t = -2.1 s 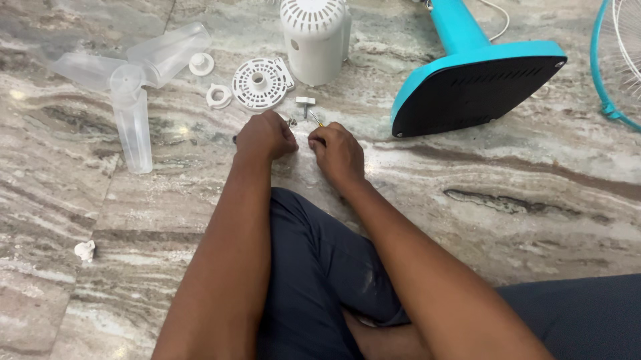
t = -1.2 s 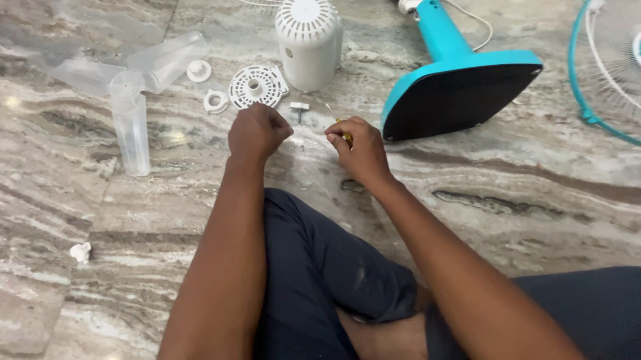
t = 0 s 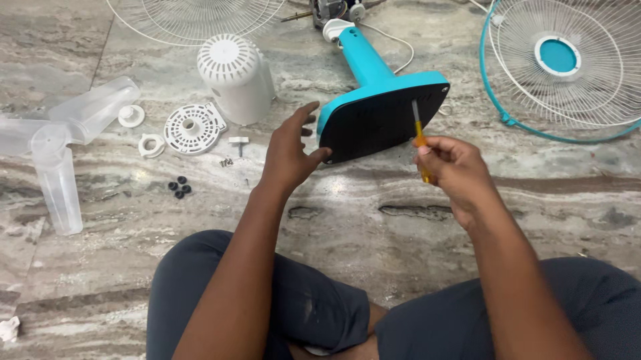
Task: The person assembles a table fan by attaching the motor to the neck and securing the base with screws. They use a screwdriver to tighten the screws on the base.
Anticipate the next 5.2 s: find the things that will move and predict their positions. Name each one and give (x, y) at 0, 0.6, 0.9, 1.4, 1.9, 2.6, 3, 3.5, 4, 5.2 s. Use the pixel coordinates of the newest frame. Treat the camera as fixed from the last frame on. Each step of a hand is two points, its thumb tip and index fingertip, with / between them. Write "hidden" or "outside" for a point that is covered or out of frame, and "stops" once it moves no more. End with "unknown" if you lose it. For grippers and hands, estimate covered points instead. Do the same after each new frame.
yellow-handled screwdriver: (421, 140) (347, 187) (344, 188) (346, 187) (344, 186) (340, 189) stops
left hand: (332, 153)/(318, 102) (323, 160)/(318, 118) (322, 159)/(321, 123) (320, 158)/(320, 126) stops
right hand: (420, 152)/(416, 147) (345, 199)/(355, 197) (342, 199)/(351, 199) (343, 196)/(350, 198) (344, 195)/(347, 201) (345, 193)/(336, 197) (341, 198)/(333, 202) (340, 197)/(335, 199) (331, 198)/(341, 196) (338, 200)/(340, 197)

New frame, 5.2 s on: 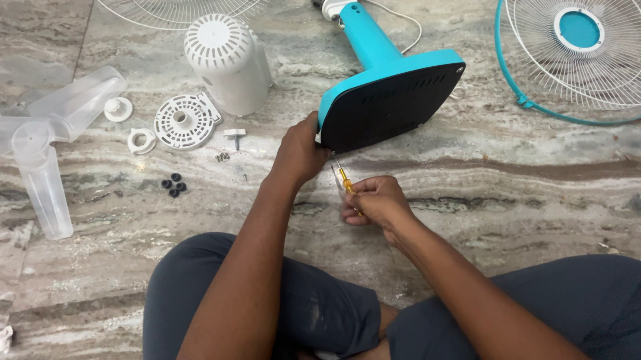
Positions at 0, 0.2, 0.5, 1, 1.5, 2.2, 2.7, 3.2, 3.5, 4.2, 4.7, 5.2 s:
yellow-handled screwdriver: (348, 184) (348, 185) (347, 185) (347, 184) (349, 172) (349, 172) (352, 177) (368, 168) (366, 166) stops
left hand: (326, 149)/(326, 122) (326, 150)/(325, 123) (327, 150)/(326, 123) (326, 150)/(326, 123) (326, 150)/(324, 124) (328, 149)/(326, 120) (328, 148)/(326, 120) (327, 158)/(323, 168) (333, 153)/(340, 163) (335, 152)/(341, 160) (335, 152)/(340, 158) (340, 154)/(342, 165)
right hand: (347, 196)/(349, 194) (347, 201)/(351, 190) (346, 197)/(344, 194) (339, 199)/(347, 187) (351, 178)/(351, 187) (347, 180)/(350, 173) (348, 192)/(354, 176) (353, 183)/(359, 166) (353, 182)/(357, 169) stops

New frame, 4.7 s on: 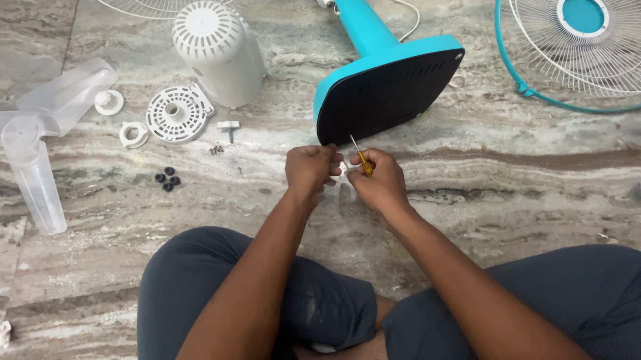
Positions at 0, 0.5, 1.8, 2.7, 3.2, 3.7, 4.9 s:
yellow-handled screwdriver: (363, 160) (362, 160) (367, 152) (367, 153) (352, 162) (348, 172) (324, 171)
small metal screw: hidden hidden (353, 157) (328, 148) (227, 163) hidden hidden
left hand: (333, 148)/(339, 153) (338, 149)/(341, 160) (356, 158)/(356, 167) (325, 151)/(325, 141) (224, 164)/(223, 153) (227, 168)/(226, 161) (231, 158)/(225, 146)
right hand: (350, 176)/(352, 166) (349, 175)/(352, 167) (357, 162)/(361, 163) (356, 164)/(358, 161) (345, 174)/(347, 169) (342, 183)/(344, 177) (316, 175)/(315, 170)

